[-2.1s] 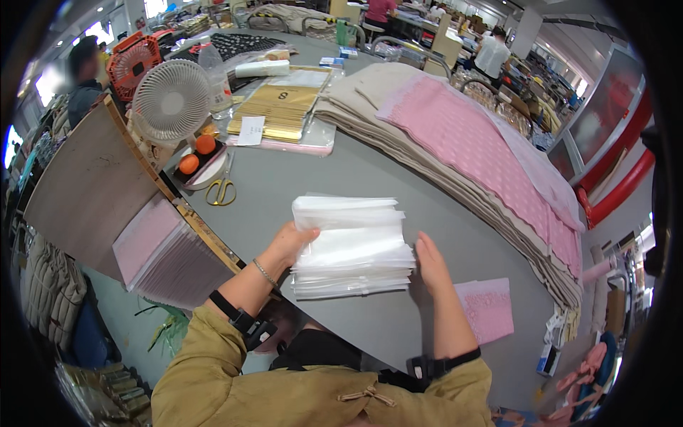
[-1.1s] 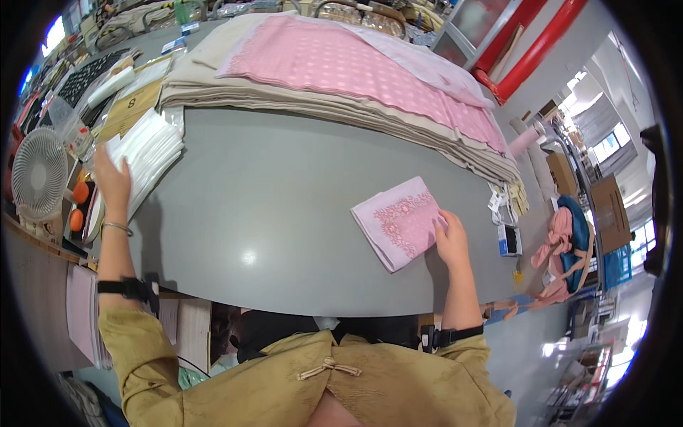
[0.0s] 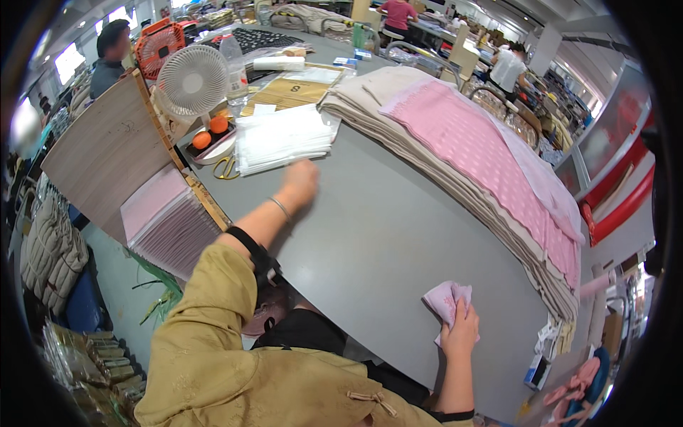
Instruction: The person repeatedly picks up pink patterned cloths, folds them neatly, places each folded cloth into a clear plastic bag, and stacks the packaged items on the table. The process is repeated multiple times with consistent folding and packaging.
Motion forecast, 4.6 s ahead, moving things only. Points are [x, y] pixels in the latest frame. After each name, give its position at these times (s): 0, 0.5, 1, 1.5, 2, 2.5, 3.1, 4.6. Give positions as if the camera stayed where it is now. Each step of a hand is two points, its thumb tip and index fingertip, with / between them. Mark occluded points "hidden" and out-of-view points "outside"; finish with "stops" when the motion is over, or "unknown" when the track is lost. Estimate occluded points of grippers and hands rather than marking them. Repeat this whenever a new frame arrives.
pink patterned cloth: [448, 305] [449, 304] [447, 296] [408, 298] [384, 310] [368, 325] [429, 300] [413, 298]
clear plastic bag: hidden hidden [361, 260] [377, 268] [407, 272] [413, 279] [424, 271] [413, 295]
left hand: [312, 177]/[312, 178] [274, 135]/[274, 138] [378, 302]/[378, 296] [329, 293]/[327, 289] [396, 288]/[400, 285] [388, 293]/[388, 290] [387, 279]/[415, 266] [360, 358]/[377, 338]
right hand: [446, 325]/[462, 299] [446, 324]/[465, 299] [441, 313]/[456, 289] [411, 316]/[425, 289] [392, 332]/[399, 297] [375, 333]/[375, 306] [425, 318]/[445, 293] [360, 324]/[365, 298]

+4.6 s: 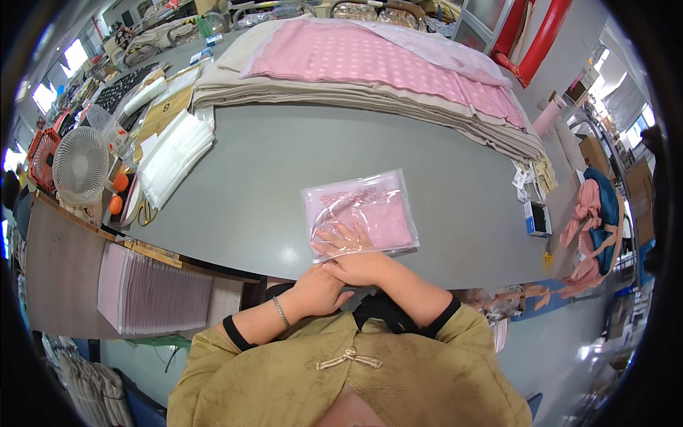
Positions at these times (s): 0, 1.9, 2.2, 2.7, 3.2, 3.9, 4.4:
pink patterned cloth: [361, 217] [336, 223] [333, 218] [332, 218] [301, 236] [111, 281] [110, 280]
clear plastic bag: [359, 215] [334, 224] [330, 219] [331, 219] [301, 235] [111, 281] [110, 280]
left hand: [350, 299]/[353, 272] [352, 234]/[356, 204] [353, 229]/[357, 202] [355, 238]/[359, 209] [305, 302]/[311, 292] [112, 298]/[116, 290] [122, 289]/[137, 291]
right hand: [329, 269]/[319, 243] [366, 249]/[367, 232] [341, 277]/[339, 271] [375, 234]/[373, 228] [323, 232]/[321, 202] [337, 233]/[331, 213] [380, 205]/[377, 194]

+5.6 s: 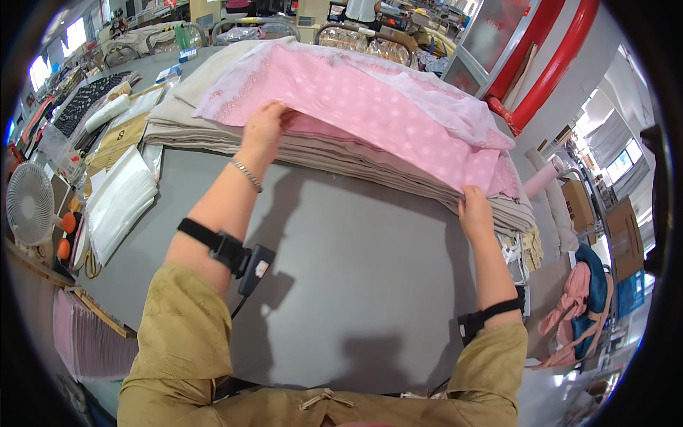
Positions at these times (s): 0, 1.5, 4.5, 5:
pink patterned cloth: [368, 107] [284, 234] [331, 197] [320, 250]
left hand: [282, 104]/[290, 104] [178, 279]/[189, 271] unknown
right hand: [463, 196]/[465, 188] [395, 183]/[403, 181] unknown

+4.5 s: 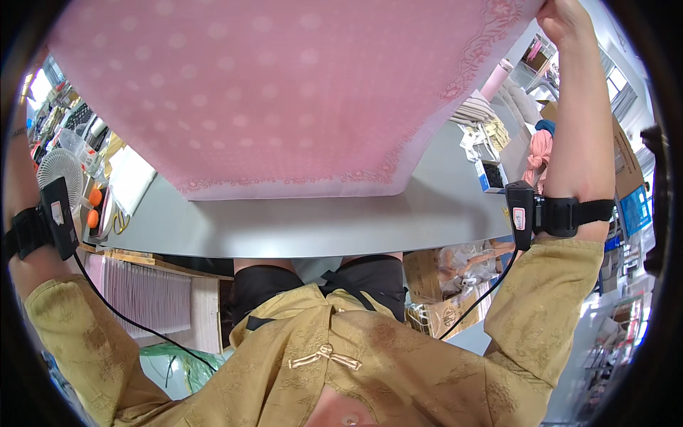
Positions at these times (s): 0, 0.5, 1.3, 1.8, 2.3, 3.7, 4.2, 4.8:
pink patterned cloth: [299, 96] [294, 119] [307, 156] [313, 193] [314, 192] [341, 193] [318, 192] [317, 196]
right hand: outside [462, 26]/[457, 15] [587, 195]/[586, 174] [441, 181]/[444, 157] [411, 254]/[408, 228] [422, 190]/[428, 183] [293, 212]/[287, 180] [367, 211]/[357, 197]

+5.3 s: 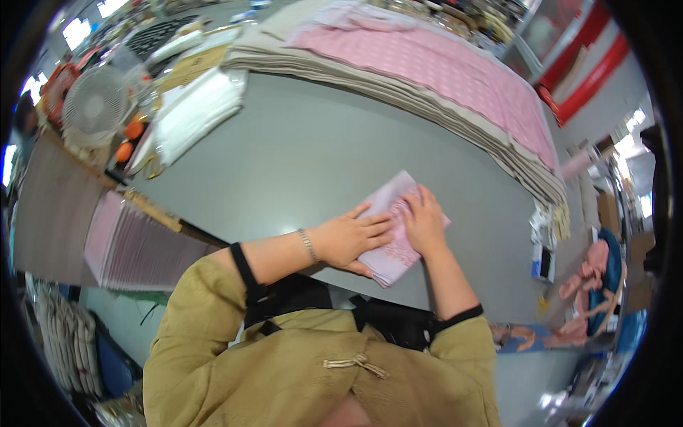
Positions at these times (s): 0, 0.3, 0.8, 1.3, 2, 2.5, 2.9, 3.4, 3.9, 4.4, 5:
pink patterned cloth: [395, 230] [392, 232] [399, 231] [394, 227] [362, 234] [367, 247] [402, 236] [387, 216] [372, 223] [367, 213] [364, 205]
clear plastic bag: hidden hidden hidden [306, 199] [331, 207] [384, 218] [391, 218] [387, 215] [372, 224] [367, 214] [364, 207]
left hand: [371, 270]/[390, 233] [359, 234]/[366, 209] [193, 111]/[194, 109] [323, 239]/[324, 232] [335, 245]/[337, 235] [343, 228]/[359, 203] [377, 290]/[387, 269] [379, 300]/[386, 264] [357, 317]/[371, 287] [357, 293]/[364, 260] [350, 274]/[352, 248]
right hand: [402, 213]/[407, 193] [384, 257]/[394, 217] [407, 256]/[408, 222] [392, 249]/[400, 220] [359, 255]/[369, 225] [380, 269]/[380, 239] [401, 256]/[411, 232] [378, 248]/[399, 219] [364, 269]/[360, 248] [413, 251]/[421, 236] [412, 236]/[418, 228]

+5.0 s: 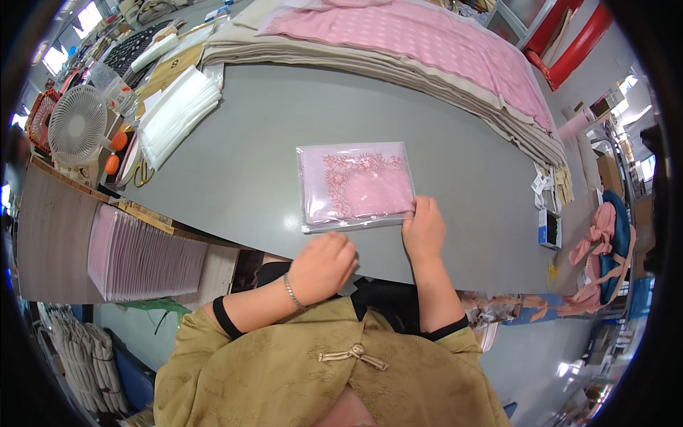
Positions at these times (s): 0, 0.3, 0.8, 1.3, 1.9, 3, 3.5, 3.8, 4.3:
pink patterned cloth: [356, 184] [362, 177] [365, 175] [359, 187] [345, 192] [343, 196] [313, 221] [198, 242] [48, 270]
clear plastic bag: [356, 186] [362, 178] [365, 176] [358, 188] [345, 194] [344, 198] [313, 221] [197, 244] [48, 270]
left hand: [348, 257]/[347, 229] [325, 215]/[324, 187] [319, 201]/[324, 178] [344, 222]/[354, 190] [378, 202]/[389, 181] [372, 213]/[377, 181] [304, 276]/[315, 268] [178, 262]/[173, 248] [73, 275]/[64, 276]
right hand: [409, 210]/[415, 201] [408, 214]/[414, 207] [407, 214]/[415, 207] [413, 201]/[418, 192] [375, 237]/[372, 226] [404, 215]/[403, 212] [341, 218]/[343, 184] [334, 216]/[331, 186] [347, 216]/[345, 191]

